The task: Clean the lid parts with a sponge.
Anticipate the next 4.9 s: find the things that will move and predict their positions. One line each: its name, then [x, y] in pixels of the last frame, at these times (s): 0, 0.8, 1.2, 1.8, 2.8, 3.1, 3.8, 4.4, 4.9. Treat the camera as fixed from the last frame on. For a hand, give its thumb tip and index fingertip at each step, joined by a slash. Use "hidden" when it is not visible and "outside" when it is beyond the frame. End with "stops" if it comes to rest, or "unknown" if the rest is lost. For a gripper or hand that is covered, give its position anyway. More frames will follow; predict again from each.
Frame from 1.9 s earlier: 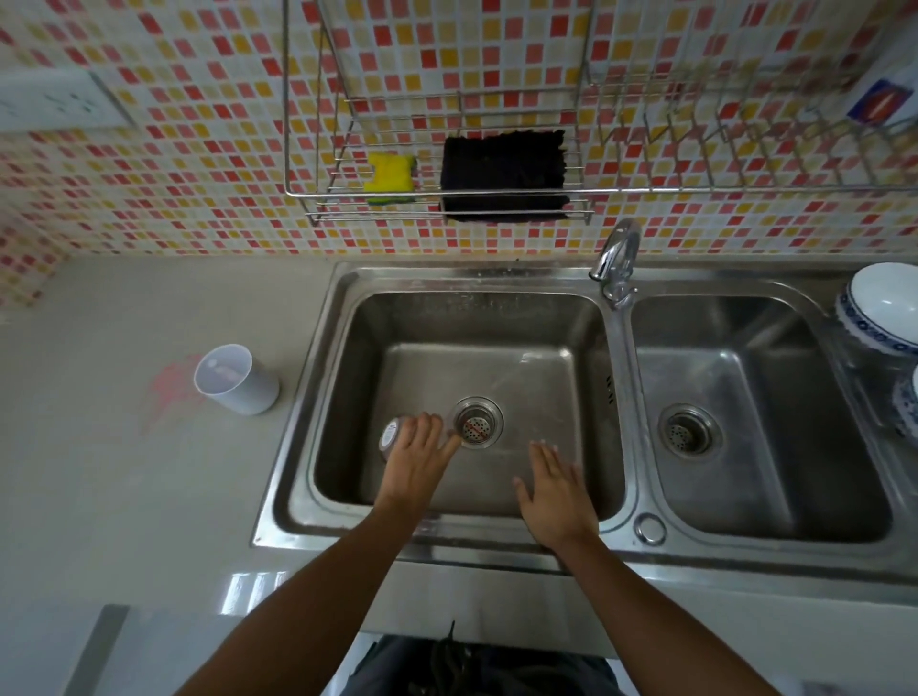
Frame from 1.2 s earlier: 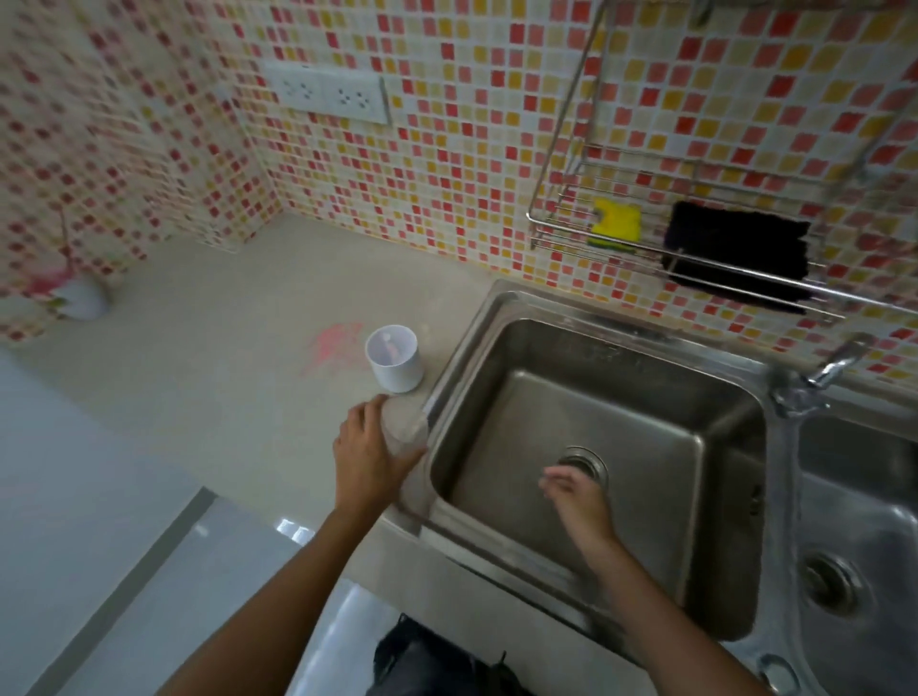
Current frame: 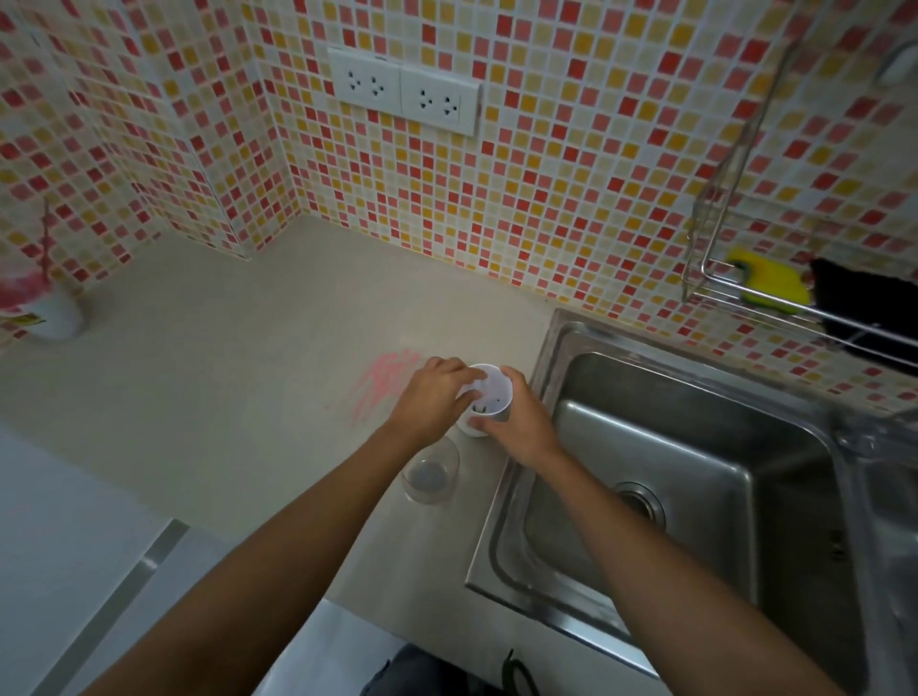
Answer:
small white stick (lid part): [479, 389] [514, 350] [641, 332] [728, 370] [763, 403] [786, 394] [777, 404] [761, 389] [775, 409]
yellow and green sponge: [769, 281] [769, 281] [758, 269] [793, 378] [796, 397] [834, 404] [809, 410] [804, 393] [801, 404]
left hand: [475, 384]/[482, 367] [511, 335]/[512, 326] [627, 320]/[627, 317] [712, 372]/[717, 368] [764, 411]/[766, 409] [785, 389]/[782, 396] [777, 397]/[785, 408] [784, 387]/[789, 399] [782, 397]/[781, 416]
right hand: [463, 416]/[488, 373] [590, 336]/[618, 288] [753, 260]/[762, 247] [789, 388]/[802, 345] [803, 428]/[808, 393] [827, 418]/[844, 381] [806, 430]/[815, 398] [789, 427]/[813, 382] [811, 429]/[813, 400]

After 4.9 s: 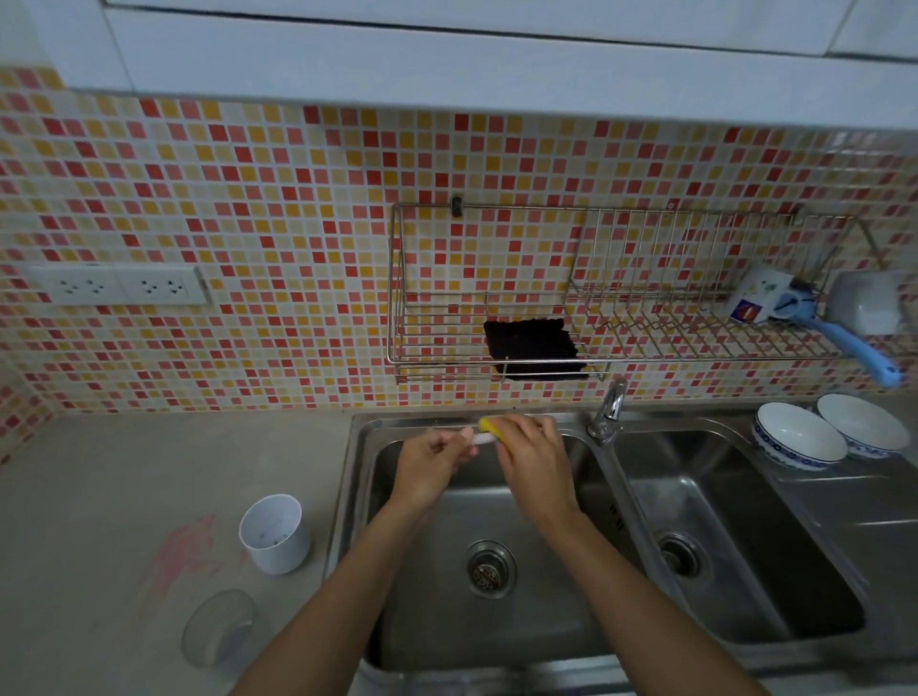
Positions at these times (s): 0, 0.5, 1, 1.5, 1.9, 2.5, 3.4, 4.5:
small white stick (lid part): [482, 438] [473, 429] [478, 433] [495, 429] [501, 435] [484, 434] [482, 457] [532, 462]
yellow and green sponge: [491, 428] [484, 420] [498, 429] [509, 418] [529, 432] [502, 436] [509, 457] [577, 468]
left hand: [468, 429]/[477, 443] [466, 429]/[474, 430] [464, 422]/[469, 436] [485, 435]/[486, 436] [478, 424]/[489, 444] [473, 425]/[485, 442] [464, 457]/[473, 456] [513, 457]/[510, 450]
right hand: [500, 444]/[494, 422] [491, 447]/[486, 410] [498, 451]/[496, 414] [518, 438]/[510, 410] [528, 450]/[526, 414] [496, 457]/[498, 417] [511, 482]/[508, 443] [577, 482]/[571, 456]

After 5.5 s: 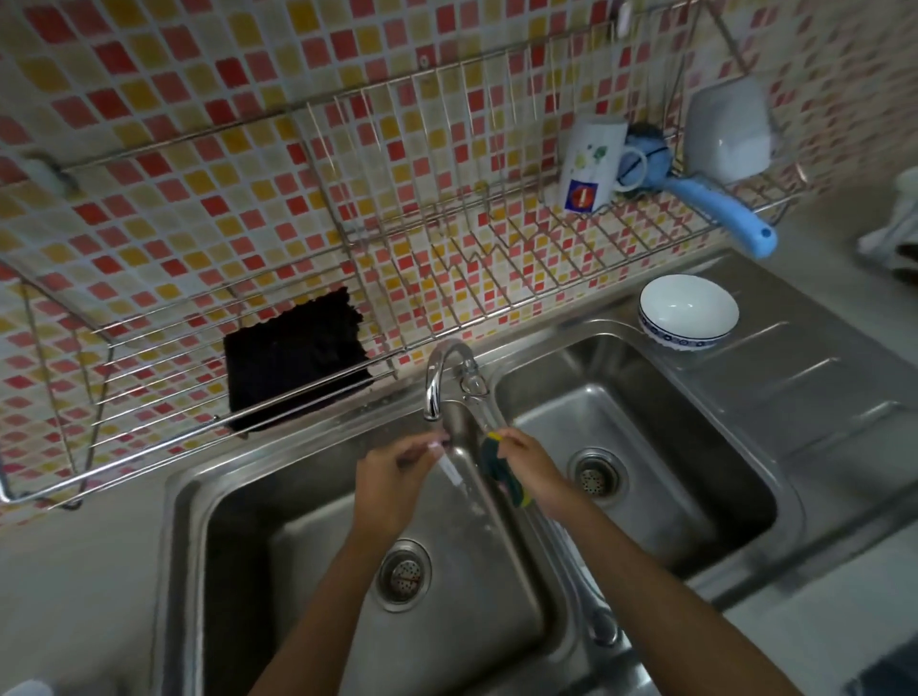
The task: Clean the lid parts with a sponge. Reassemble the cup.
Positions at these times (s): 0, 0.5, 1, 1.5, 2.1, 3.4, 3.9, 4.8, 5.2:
white cylindrical lid: [29, 689] [29, 689] [29, 689] [29, 689] [29, 689] [29, 689] [29, 689] outside outside
small white stick (lid part): [446, 464] [386, 471] [353, 514] [328, 516] [294, 583] outside outside outside hidden
yellow and green sponge: [501, 466] [456, 477] [455, 442] [487, 409] [427, 509] [175, 395] [191, 403] stops
left hand: [437, 451]/[437, 435] [366, 465]/[365, 450] [329, 506]/[328, 495] [309, 512]/[310, 504] [280, 591]/[288, 582] outside outside outside outside
right hand: [499, 446]/[486, 440] [431, 461]/[429, 459] [447, 428]/[442, 449] [476, 379]/[469, 390] [409, 530]/[415, 542] [149, 385]/[149, 412] [50, 667]/[25, 629] outside/[41, 694] outside

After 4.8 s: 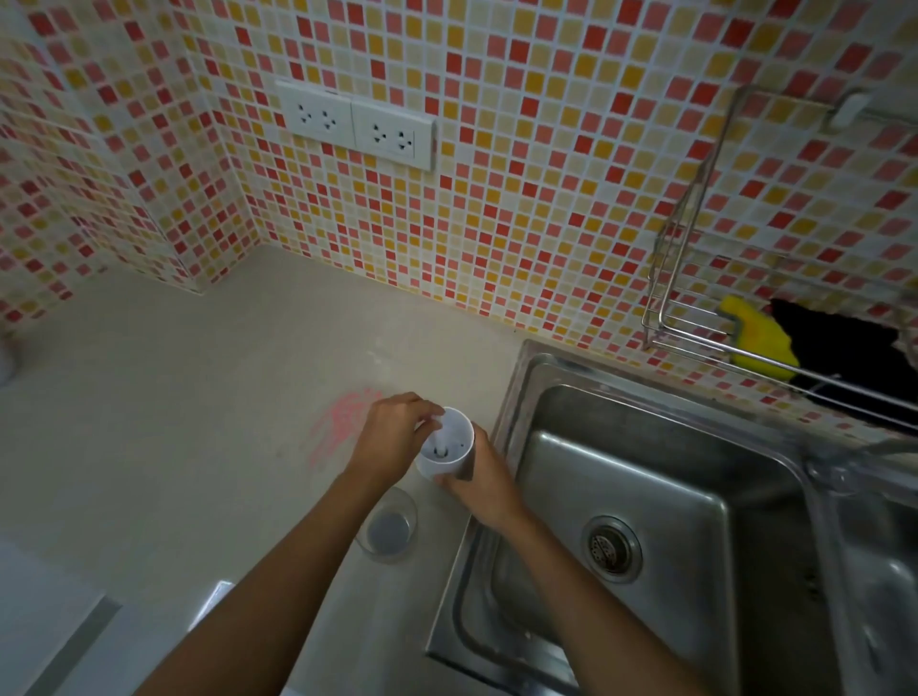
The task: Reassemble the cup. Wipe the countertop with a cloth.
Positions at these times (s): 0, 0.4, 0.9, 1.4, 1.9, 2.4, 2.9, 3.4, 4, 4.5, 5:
clear plastic cup: [387, 524] [387, 524] [383, 523] [388, 492] [382, 508] [393, 514] hidden hidden hidden hidden hidden
white cylindrical lid: [446, 443] [449, 454] [449, 500] [415, 475] [405, 479] [405, 481] [420, 492] stops
black cloth: [846, 362] [846, 362] [846, 362] [846, 362] [846, 362] [846, 362] [846, 362] [846, 362] [830, 351] [831, 315] [707, 448]
left hand: [433, 417]/[439, 413] [362, 470]/[380, 419] [397, 560]/[374, 488] [427, 523]/[401, 457] [430, 515]/[403, 449] [430, 521]/[405, 455] [351, 464]/[331, 408] [673, 412]/[666, 339] [780, 365]/[750, 286] [778, 364]/[751, 289] [518, 449]/[480, 377]
right hand: [425, 471]/[452, 423] [436, 493]/[458, 431] [460, 532]/[455, 463] [410, 502]/[416, 418] [428, 442]/[416, 439] [430, 447]/[421, 449] [473, 496]/[498, 442] [727, 452]/[798, 400] [792, 353]/[808, 339] [869, 326]/[886, 303] [710, 451]/[742, 445]

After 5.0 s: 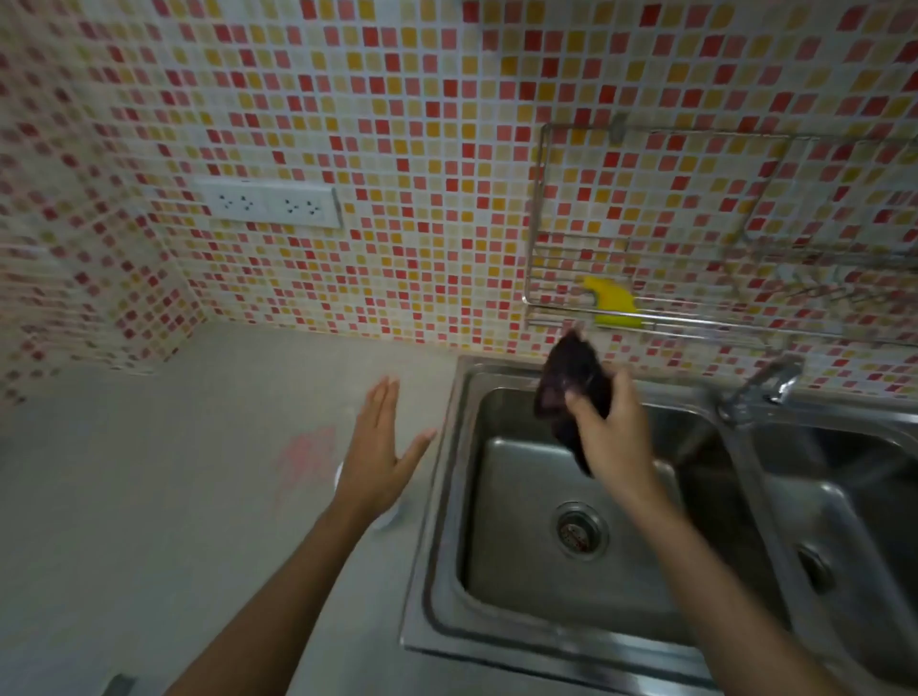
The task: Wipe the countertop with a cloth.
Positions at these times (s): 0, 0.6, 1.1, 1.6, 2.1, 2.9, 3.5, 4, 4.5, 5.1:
white cylindrical lid: [376, 511] [353, 480] [172, 395] [166, 383] [150, 379] [202, 397] [199, 373] [180, 380] [206, 383] [189, 395]
black cloth: [572, 390] [431, 527] [292, 458] [301, 453] [222, 558] [378, 479] [301, 545] [289, 391] [371, 513] [252, 520]
left hand: [431, 429]/[392, 379] [381, 507]/[358, 453] [212, 415]/[168, 385] [201, 401]/[162, 369] [182, 395]/[144, 364] [230, 412]/[194, 381] [225, 389]/[190, 357] [205, 394]/[174, 363] [230, 396]/[195, 369] [214, 408]/[177, 379]
right hand: [569, 389]/[582, 375] [398, 511]/[423, 486] [247, 474]/[248, 453] [254, 466]/[255, 442] [153, 602]/[156, 557] [329, 474]/[345, 450] [244, 562]/[256, 520] [248, 400]/[256, 383] [320, 510]/[337, 478] [198, 545]/[209, 510]

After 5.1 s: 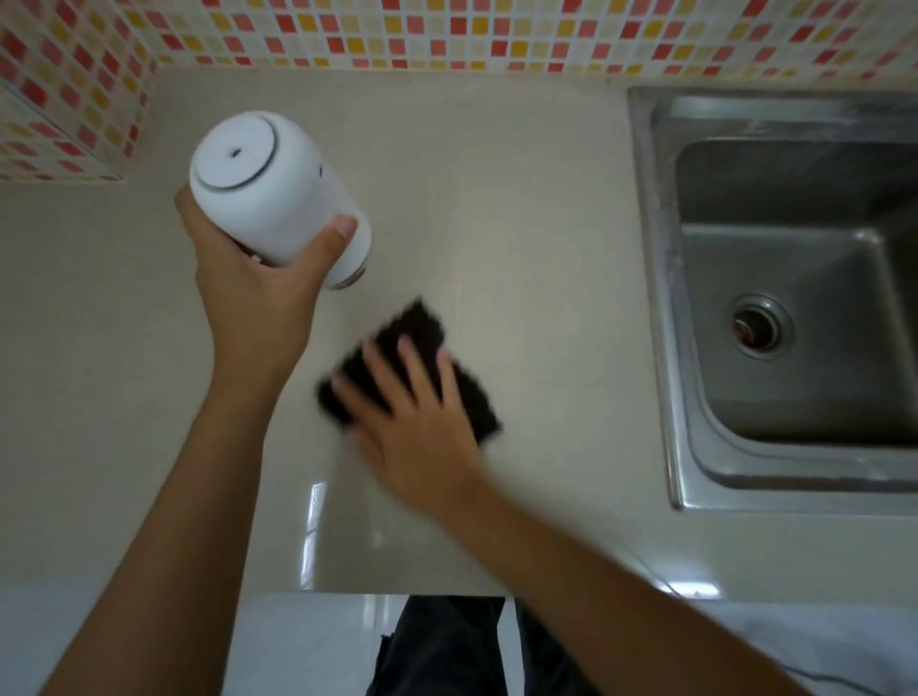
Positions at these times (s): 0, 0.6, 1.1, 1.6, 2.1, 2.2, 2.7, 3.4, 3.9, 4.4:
white cylindrical lid: [273, 194] [415, 269] [480, 281] stops
black cloth: [409, 380] [583, 188] [606, 404] [597, 408] [630, 413] [680, 366] outside outside outside outside
left hand: [342, 215]/[225, 161] [468, 306]/[379, 229] [529, 315]/[454, 240] [520, 413]/[515, 387] [592, 357]/[587, 363] [643, 323]/[638, 322] outside outside outside outside
right hand: [359, 426]/[348, 378] [539, 181]/[552, 149] [555, 402]/[569, 355] [637, 374]/[645, 330] [669, 366]/[663, 363] [732, 333]/[716, 330] outside outside outside outside

